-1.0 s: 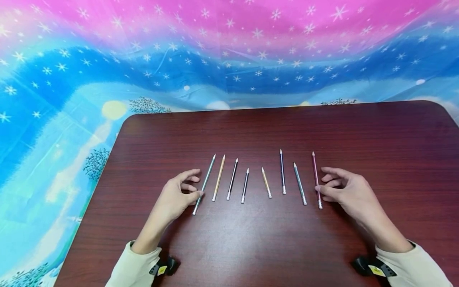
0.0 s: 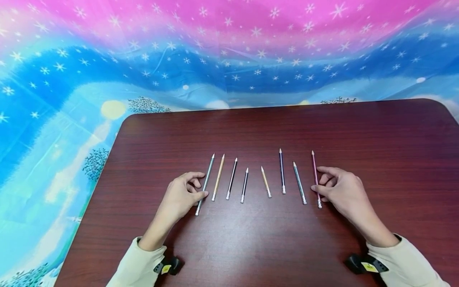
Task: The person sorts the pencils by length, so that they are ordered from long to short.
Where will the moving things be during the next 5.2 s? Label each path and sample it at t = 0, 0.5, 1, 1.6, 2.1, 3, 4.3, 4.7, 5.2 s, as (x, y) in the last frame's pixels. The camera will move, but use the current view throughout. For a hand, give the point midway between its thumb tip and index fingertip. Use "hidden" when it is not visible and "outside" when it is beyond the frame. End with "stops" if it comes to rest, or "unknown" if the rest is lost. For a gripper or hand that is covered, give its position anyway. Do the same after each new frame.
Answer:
long teal pencil: (205, 184) (204, 184) (204, 184) (204, 184) (203, 182) (193, 177) (172, 158) (162, 150) (157, 143)
pink pencil: (316, 179) (316, 178) (316, 178) (316, 177) (317, 177) (302, 171) (247, 158) (230, 156) (212, 156)
left hand: (207, 185) (206, 185) (205, 185) (205, 186) (202, 185) (193, 178) (173, 158) (163, 149) (158, 143)
right hand: (318, 178) (320, 179) (321, 179) (320, 179) (321, 178) (305, 173) (250, 157) (232, 155) (214, 156)

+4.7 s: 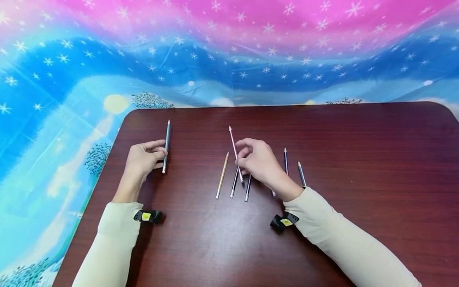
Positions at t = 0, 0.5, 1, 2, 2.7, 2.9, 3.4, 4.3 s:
long teal pencil: (166, 147) (161, 139) (160, 136) stops
pink pencil: (236, 154) (218, 154) (215, 155) (211, 156) (211, 157) (211, 157) (209, 157) (188, 141)
left hand: (167, 146) (162, 139) stops
right hand: (237, 153) (219, 154) (216, 156) (212, 157) (212, 157) (212, 157) (210, 157) (190, 141)

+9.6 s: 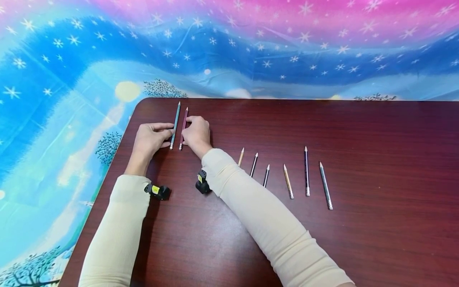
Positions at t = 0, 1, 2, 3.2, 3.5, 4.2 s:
left hand: (175, 126) (175, 126) (175, 124) (211, 144) (224, 153) (238, 167)
right hand: (187, 124) (186, 124) (190, 124) (252, 128) (271, 135) (305, 152)

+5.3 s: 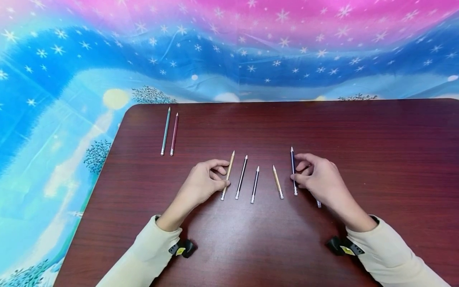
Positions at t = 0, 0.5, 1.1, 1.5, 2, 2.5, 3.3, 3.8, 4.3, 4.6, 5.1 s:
long yellow pencil: (228, 175) (227, 175) (227, 175) (228, 174) (228, 174) (227, 171) (223, 166) (203, 153) (187, 141) (184, 137) (183, 136)
long dark blue pencil: (293, 171) (290, 170) (291, 170) (291, 170) (290, 170) (289, 169) (278, 166) (262, 162) (250, 158) stops
left hand: (232, 174) (231, 174) (231, 173) (231, 172) (229, 173) (229, 171) (224, 166) (204, 152) (188, 139) (185, 135) (185, 134)
right hand: (297, 167) (293, 168) (294, 169) (294, 170) (293, 170) (291, 169) (279, 164) (263, 159) (252, 156) stops

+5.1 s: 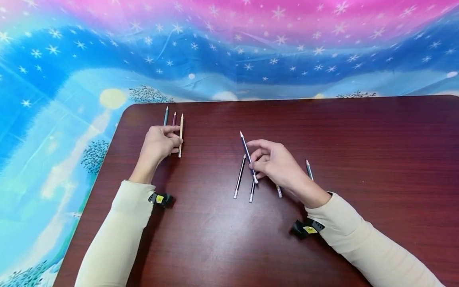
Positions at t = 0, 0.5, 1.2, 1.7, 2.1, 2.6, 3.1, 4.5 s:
long dark blue pencil: (249, 157) (248, 158) (247, 159) (246, 159) (247, 159) (243, 158) (231, 149) (191, 137)
right hand: (251, 156) (249, 157) (249, 158) (249, 158) (249, 158) (246, 156) (232, 147) (193, 132)

